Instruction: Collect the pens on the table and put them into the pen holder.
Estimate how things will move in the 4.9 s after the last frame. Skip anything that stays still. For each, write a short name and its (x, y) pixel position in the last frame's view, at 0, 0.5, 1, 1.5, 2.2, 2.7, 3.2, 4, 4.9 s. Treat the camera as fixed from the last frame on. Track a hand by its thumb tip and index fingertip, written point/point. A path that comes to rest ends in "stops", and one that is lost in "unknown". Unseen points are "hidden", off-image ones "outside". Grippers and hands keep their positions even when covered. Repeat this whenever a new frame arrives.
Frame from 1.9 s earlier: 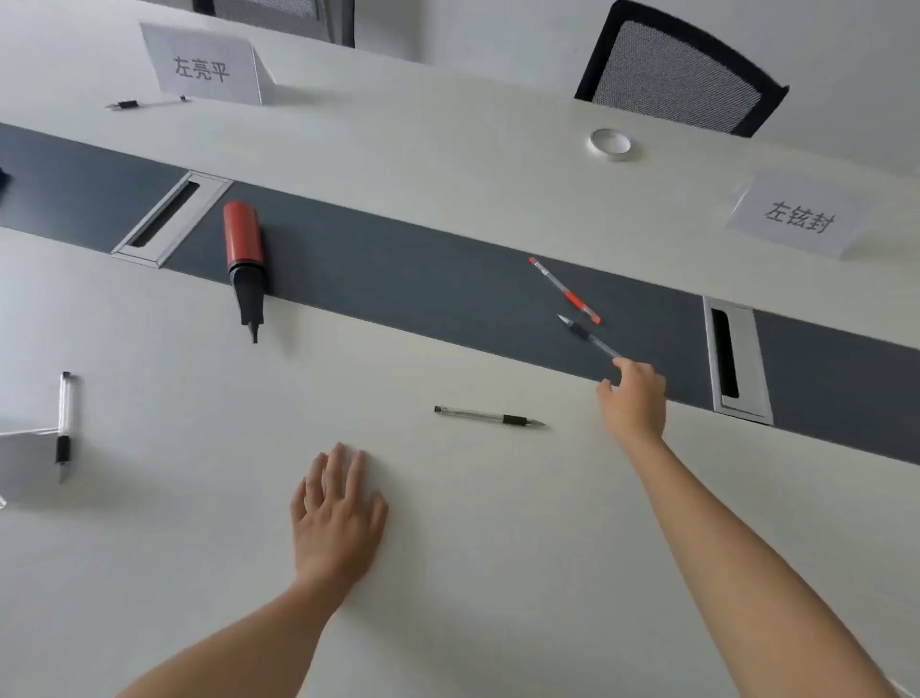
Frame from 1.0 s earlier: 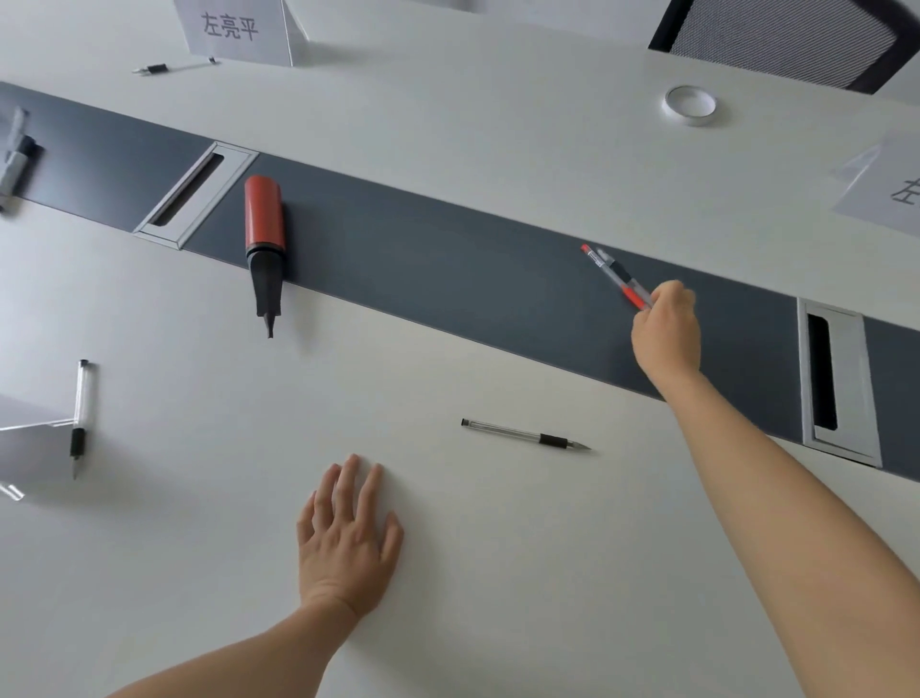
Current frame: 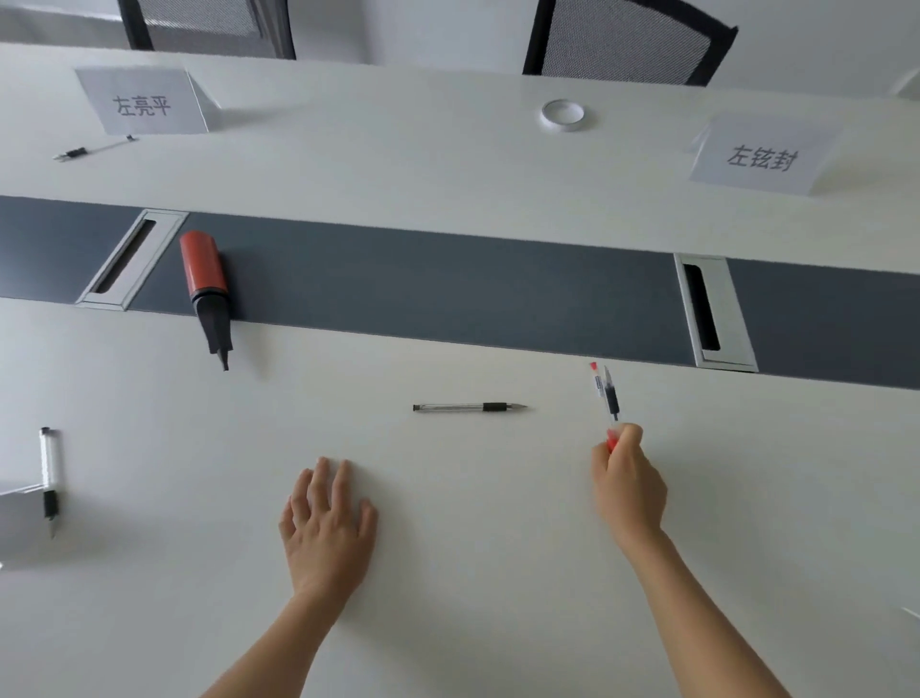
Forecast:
clear pen with black grip: (612, 402) (603, 439) (600, 436) (474, 464) (255, 555) (249, 554) (269, 609) outside hidden
red pen: (604, 403) (600, 432) (597, 431) (463, 465) (241, 560) (235, 560) (253, 610) outside hidden
clear pen with black grip: (470, 407) (470, 407) (440, 438) (91, 504) (67, 481) (106, 489) (160, 556) outside outside
clear pen with black grip: (49, 481) (49, 481) (49, 481) (49, 481) (42, 471) (109, 475) (181, 553) outside outside
left hand: (364, 505)/(343, 461) (469, 414)/(464, 363) (418, 457)/(425, 455) (79, 561)/(94, 544) (36, 530)/(46, 514) (70, 535)/(75, 536) (119, 609)/(124, 596) outside outside
right hand: (611, 444)/(616, 438) (604, 473)/(603, 480) (603, 473)/(609, 474) (477, 497)/(487, 496) (265, 590)/(276, 594) (261, 591)/(268, 593) (258, 652)/(279, 646) outside unknown

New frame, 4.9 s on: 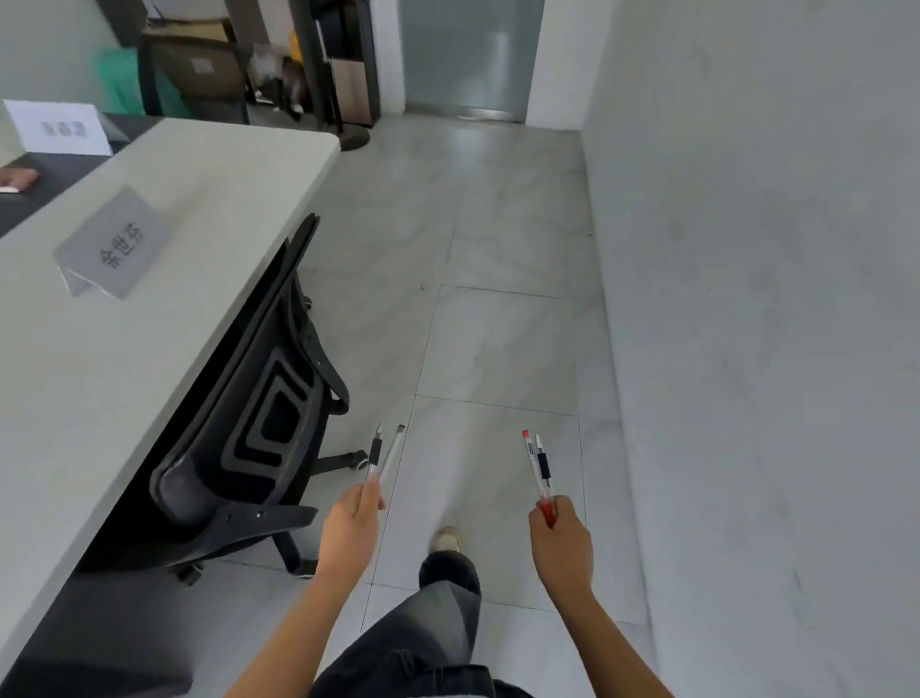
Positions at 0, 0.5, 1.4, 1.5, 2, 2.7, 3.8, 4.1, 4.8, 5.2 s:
clear pen with black grip: (545, 471) (555, 343) (536, 211) (523, 199) (466, 137) (462, 88) (367, 50) (342, 28) (261, 17) (227, 19)
red pen: (538, 474) (549, 345) (532, 213) (520, 201) (463, 139) (460, 89) (365, 51) (340, 29) (260, 18) (226, 20)
clear pen with black grip: (374, 461) (415, 308) (442, 205) (430, 198) (370, 124) (406, 86) (319, 53) (307, 29) (206, 18) (179, 29)
clear pen with black grip: (390, 456) (427, 305) (444, 206) (432, 200) (373, 126) (406, 87) (319, 56) (305, 31) (205, 22) (180, 33)
left hand: (373, 473)/(384, 509) (414, 318)/(424, 334) (449, 219)/(455, 222) (439, 212)/(444, 214) (372, 129)/(379, 138) (408, 91)/(415, 95) (322, 54)/(325, 61) (309, 32)/(315, 33) (212, 20)/(218, 27) (184, 29)/(191, 36)
right hand: (540, 502)/(537, 521) (550, 366)/(549, 362) (537, 224)/(537, 225) (526, 212)/(525, 214) (468, 149)/(466, 151) (464, 97)/(463, 98) (371, 56)/(371, 56) (346, 34)/(347, 35) (268, 23)/(269, 23) (234, 24)/(235, 23)

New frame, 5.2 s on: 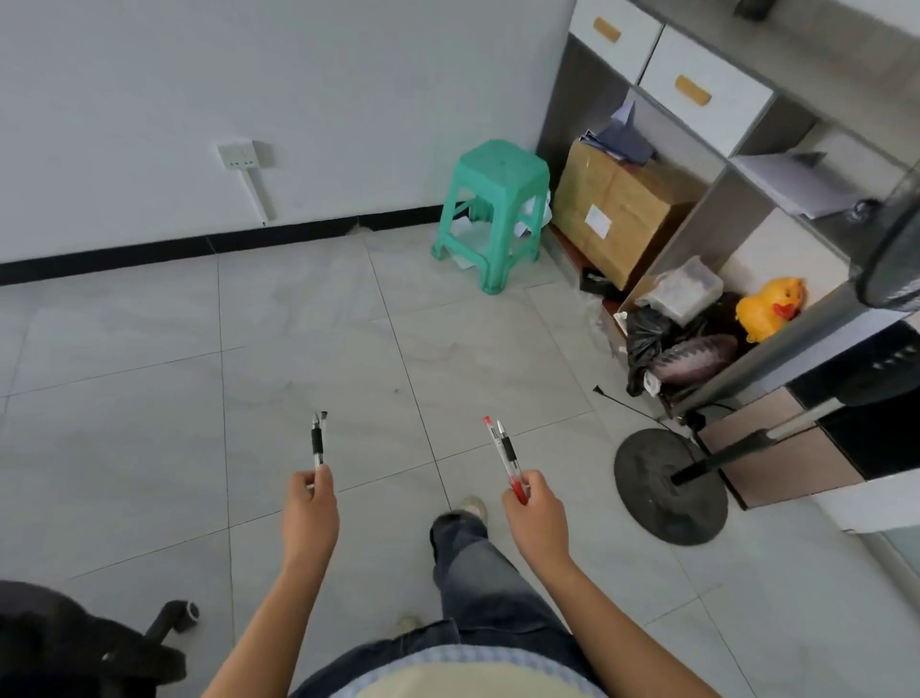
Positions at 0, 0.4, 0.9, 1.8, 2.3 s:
clear pen with black grip: (510, 455) (505, 271) (536, 222) (653, 125) (749, 30)
red pen: (505, 458) (500, 273) (531, 221) (650, 127) (738, 32)
clear pen with black grip: (318, 449) (368, 277) (441, 197) (584, 98) (655, 31)
clear pen with black grip: (322, 445) (369, 273) (443, 194) (586, 99) (660, 32)
left hand: (321, 464)/(330, 479) (372, 289)/(381, 304) (444, 203)/(443, 216) (582, 104)/(582, 112) (653, 36)/(653, 46)
right hand: (507, 487)/(509, 491) (503, 295)/(503, 298) (533, 239)/(534, 241) (645, 137)/(644, 134) (727, 46)/(737, 36)

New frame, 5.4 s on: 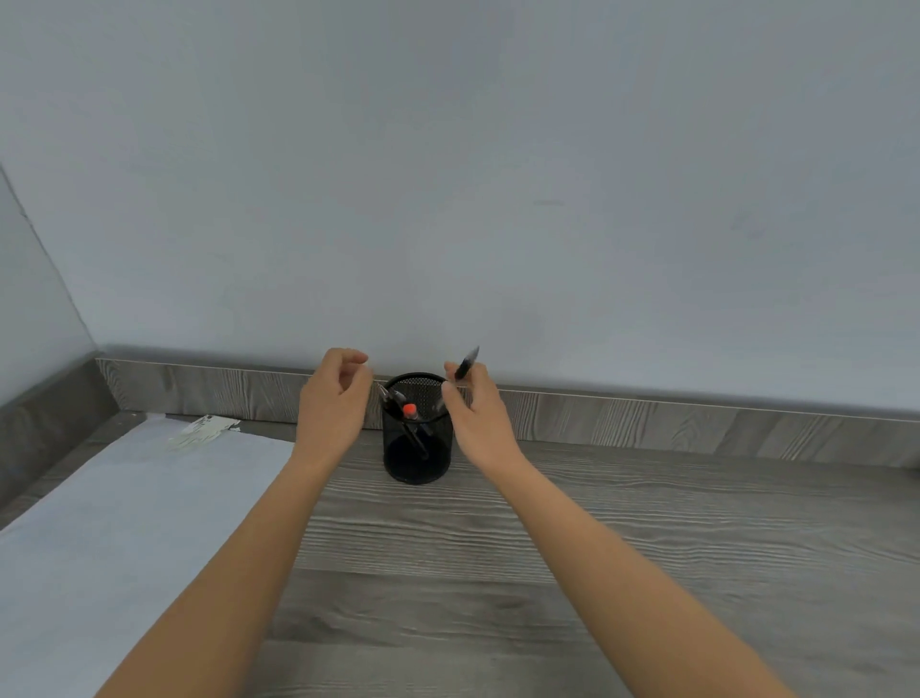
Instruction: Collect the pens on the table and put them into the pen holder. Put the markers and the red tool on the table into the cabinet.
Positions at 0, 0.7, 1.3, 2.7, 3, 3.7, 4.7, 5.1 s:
clear pen with black grip: (457, 380) (445, 430) hidden hidden hidden hidden hidden hidden
left hand: (367, 364)/(370, 357) (179, 665)/(188, 646) unknown
right hand: (445, 379)/(440, 370) (344, 586)/(340, 538) outside unknown

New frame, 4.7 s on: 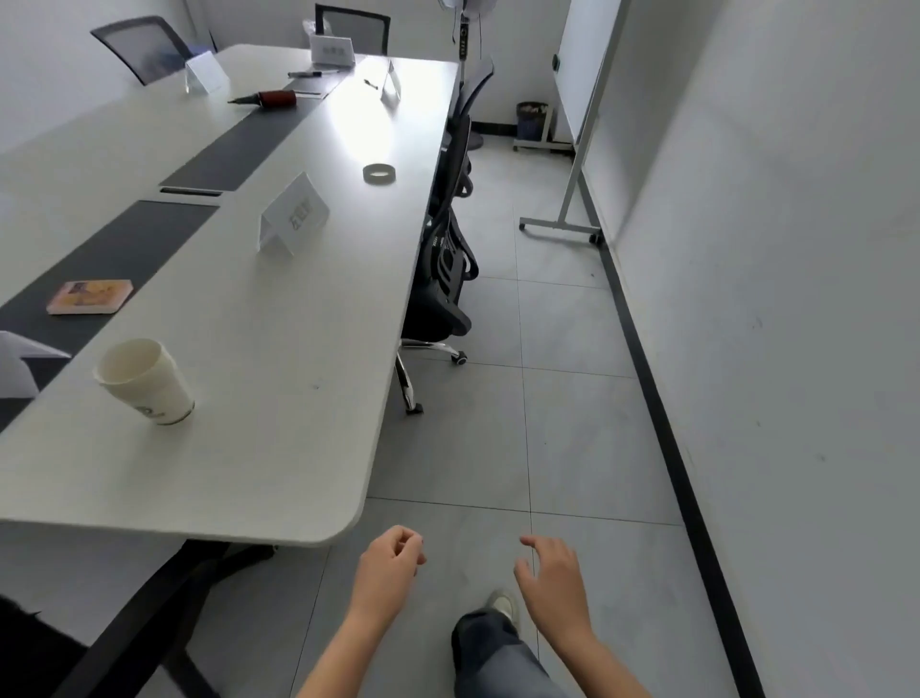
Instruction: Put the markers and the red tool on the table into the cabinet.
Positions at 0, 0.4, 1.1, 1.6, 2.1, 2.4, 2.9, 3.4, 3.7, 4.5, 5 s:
left hand: (417, 539)/(426, 554) (517, 396)/(527, 401) (565, 235)/(572, 237) (558, 182)/(565, 183) (524, 154)/(531, 154) (515, 115)/(521, 116) (531, 78)/(535, 76) (457, 35)/(457, 39) (436, 54)/(435, 59) (417, 80)/(411, 83) (405, 78)/(402, 83)
right hand: (522, 554)/(520, 532) (590, 406)/(586, 397) (619, 261)/(615, 261) (606, 188)/(602, 190) (562, 158)/(557, 160) (553, 129)/(549, 130) (551, 103)/(547, 105) (522, 84)/(518, 85) (494, 61)/(490, 62) (405, 72)/(399, 75) (372, 68)/(366, 71)

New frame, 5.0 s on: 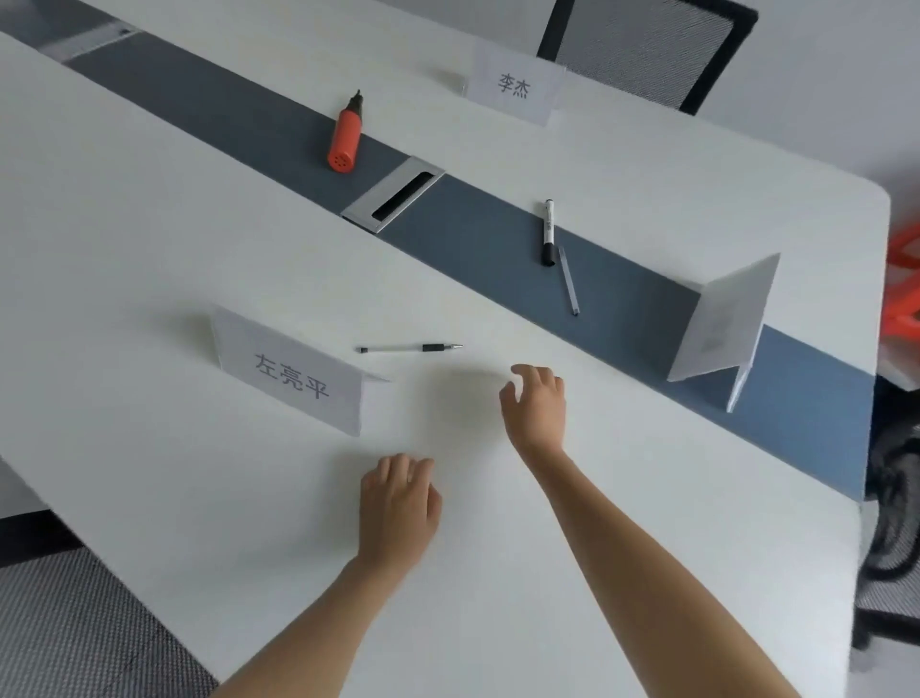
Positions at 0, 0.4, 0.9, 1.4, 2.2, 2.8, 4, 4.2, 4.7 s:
clear pen with black grip: (408, 348) (408, 348) (443, 362) (433, 425) outside outside outside outside outside
translucent white pen: (568, 282) (568, 282) (578, 274) (596, 309) (189, 572) outside outside outside outside
left hand: (422, 490)/(426, 478) (432, 347)/(432, 308) (447, 388)/(471, 369) (442, 454)/(448, 399) outside unknown
right hand: (513, 381)/(515, 366) (566, 313)/(582, 301) (592, 305)/(592, 301) (610, 347)/(609, 349) (220, 645)/(205, 604) outside outside outside outside

